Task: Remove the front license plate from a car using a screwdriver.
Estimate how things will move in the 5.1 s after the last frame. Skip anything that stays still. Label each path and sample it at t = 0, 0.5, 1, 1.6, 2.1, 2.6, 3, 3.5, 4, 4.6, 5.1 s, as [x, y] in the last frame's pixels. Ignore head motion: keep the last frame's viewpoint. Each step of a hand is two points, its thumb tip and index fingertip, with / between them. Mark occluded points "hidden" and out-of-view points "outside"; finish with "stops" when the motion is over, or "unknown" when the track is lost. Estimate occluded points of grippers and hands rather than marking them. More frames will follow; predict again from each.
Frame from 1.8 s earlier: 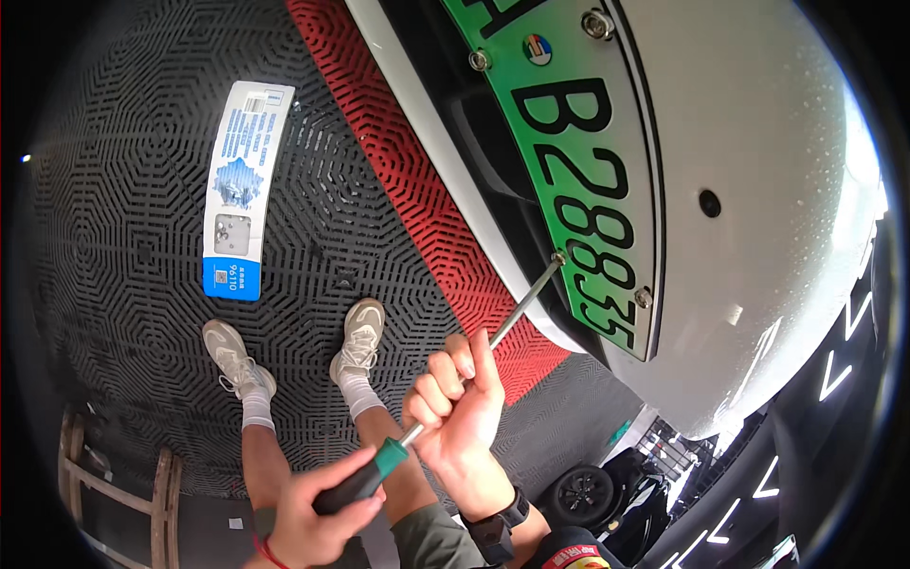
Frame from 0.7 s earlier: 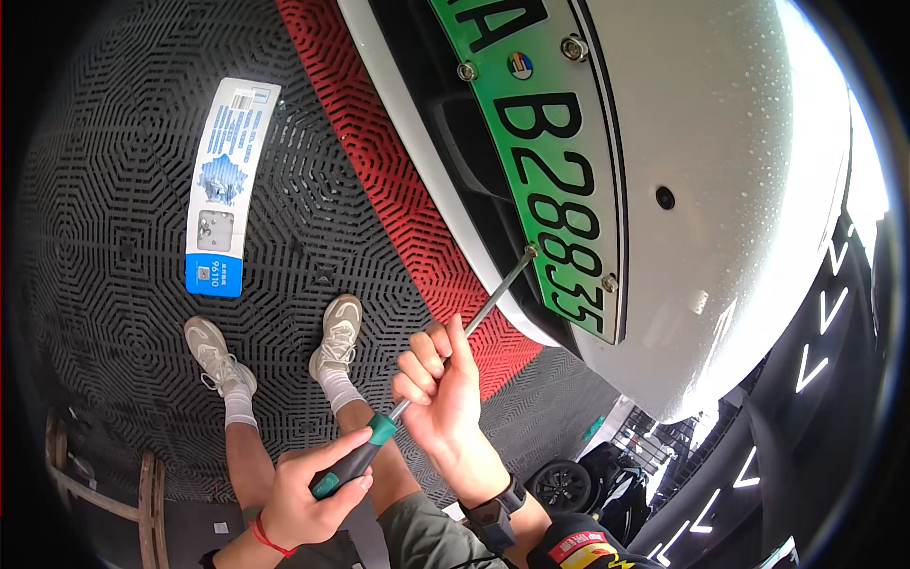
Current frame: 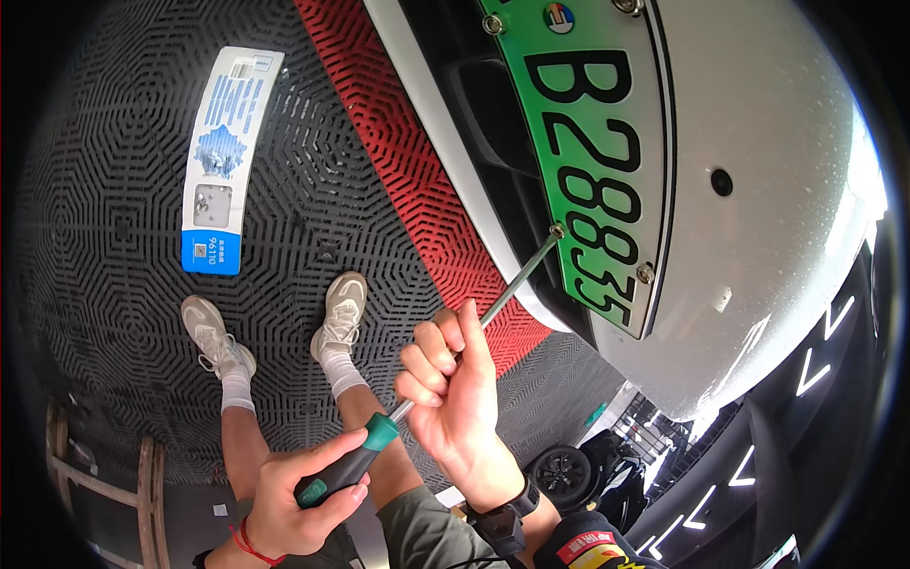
long screwdriver with green and black handle: [427, 381] [422, 375] [418, 373] [439, 366] [438, 388] [444, 379] [439, 386] [429, 368] [435, 376] [432, 375] [428, 361]
left hand: [360, 492]/[360, 433] [349, 475]/[360, 427] [329, 477]/[333, 410] [343, 475]/[380, 446] [378, 492]/[380, 434] [368, 484]/[386, 450] [360, 479]/[387, 428] [348, 458]/[371, 422] [367, 484]/[373, 422] [361, 476]/[366, 416] [351, 457]/[368, 419]

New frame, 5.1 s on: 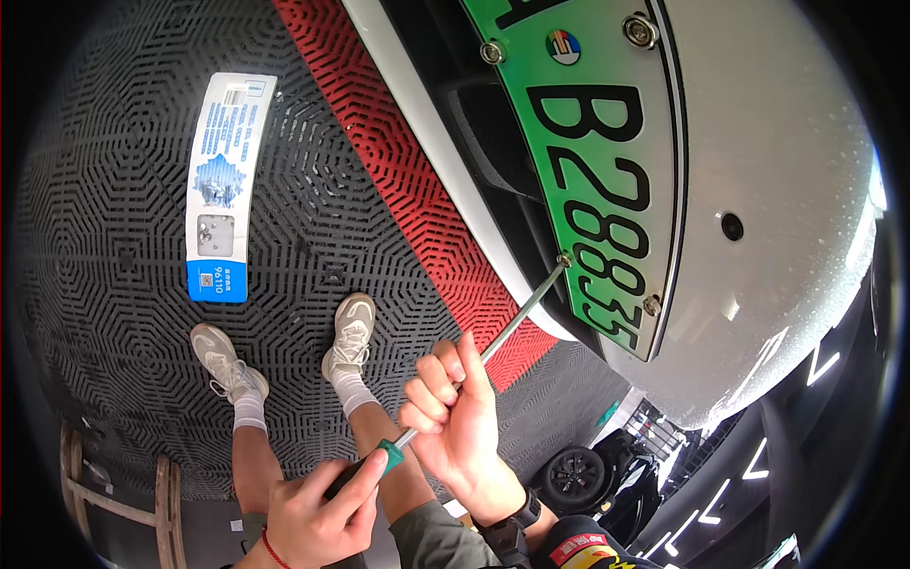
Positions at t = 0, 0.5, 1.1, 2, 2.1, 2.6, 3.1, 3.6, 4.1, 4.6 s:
long screwdriver with green and black handle: [439, 400] [443, 401] [450, 411] [449, 398] [442, 404] [467, 473] [499, 478] [494, 468] [498, 475] [509, 506]
left hand: [370, 490]/[385, 457] [351, 504]/[367, 446] [388, 500]/[396, 463] [381, 497]/[381, 464] [376, 493]/[385, 461] [390, 562]/[385, 527] [391, 568]/[420, 529] outside/[420, 527] [396, 561]/[392, 534] outside
right hand: [470, 334]/[459, 379] [474, 331]/[468, 383] [485, 334]/[471, 380] [468, 334]/[467, 386] [473, 330]/[470, 382] [523, 414]/[491, 450] [555, 426]/[513, 451] unknown

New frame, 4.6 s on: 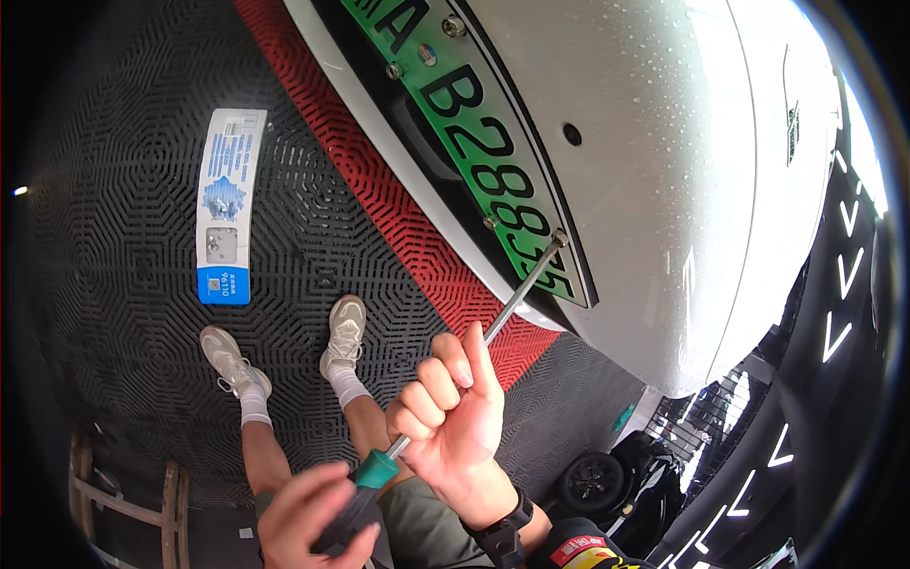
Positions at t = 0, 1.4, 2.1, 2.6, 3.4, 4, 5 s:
long screwdriver with green and black handle: [427, 413] [409, 416] [401, 408] [403, 414] [421, 409] [412, 409] [411, 418]
left hand: [367, 520]/[347, 477] [310, 526]/[330, 470] [321, 512]/[315, 467] [325, 514]/[326, 467] [340, 514]/[334, 464] [331, 510]/[335, 465] [337, 508]/[343, 465]
right hand: [477, 328]/[465, 378] [467, 319]/[459, 377] [459, 323]/[446, 377] [464, 331]/[447, 381] stops

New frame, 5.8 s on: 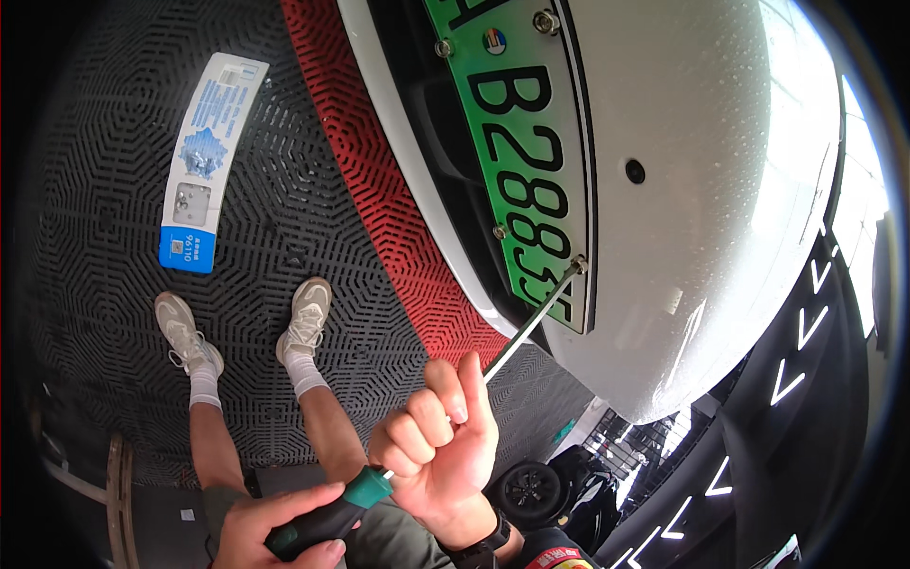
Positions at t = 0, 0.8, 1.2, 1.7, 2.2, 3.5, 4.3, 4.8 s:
long screwdriver with green and black handle: [422, 441] [426, 412] [425, 420] [419, 421] [428, 426] [424, 431] [414, 424] [417, 423]
left hand: [334, 539]/[341, 491] [317, 518]/[311, 473] [295, 510]/[319, 467] [286, 493]/[325, 462] [333, 516]/[330, 471] [322, 529]/[337, 469] [334, 520]/[337, 470] [325, 513]/[329, 461]
right hand: [473, 356]/[460, 413] [447, 359]/[424, 417] [444, 366]/[424, 421] unknown

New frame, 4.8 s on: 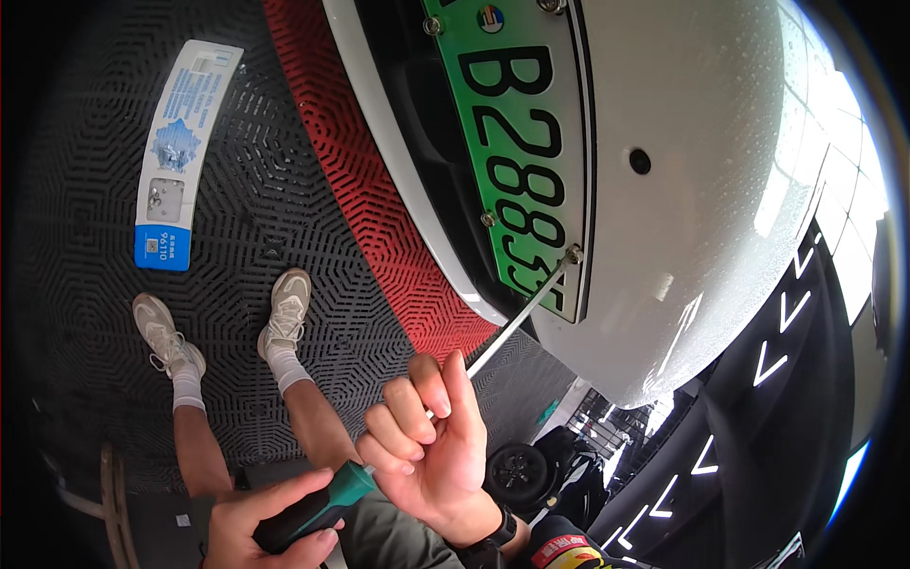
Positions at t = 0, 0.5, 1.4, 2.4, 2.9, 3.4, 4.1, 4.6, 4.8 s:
long screwdriver with green and black handle: [412, 430] [414, 434] [425, 431] [433, 426] [420, 441] [426, 427] [405, 402] [411, 417] [413, 417]
left hand: [325, 528]/[323, 473] [321, 518]/[334, 471] [336, 530]/[333, 486] [333, 534]/[362, 512] [343, 544]/[357, 505] [325, 535]/[336, 477] [311, 510]/[315, 450] [319, 517]/[327, 467] [321, 522]/[321, 464]

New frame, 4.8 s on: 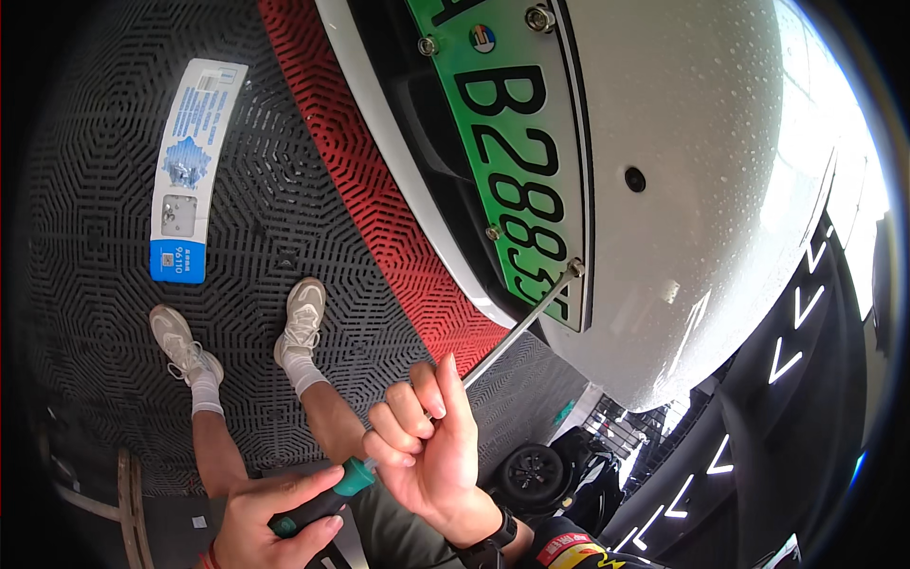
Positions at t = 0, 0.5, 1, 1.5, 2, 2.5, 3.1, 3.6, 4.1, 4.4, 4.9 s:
left hand: [334, 522]/[334, 468] [327, 524]/[330, 469] [321, 525]/[330, 483] [319, 529]/[320, 459] [330, 518]/[354, 499] [341, 524]/[354, 483] [345, 523]/[351, 487] [344, 526]/[351, 489] [322, 528]/[314, 440] [312, 510]/[329, 476] [325, 504]/[341, 465]
right hand: [450, 356]/[438, 412] [454, 350]/[439, 406] [445, 353]/[445, 419] [455, 338]/[448, 399] [449, 348]/[449, 413] stops

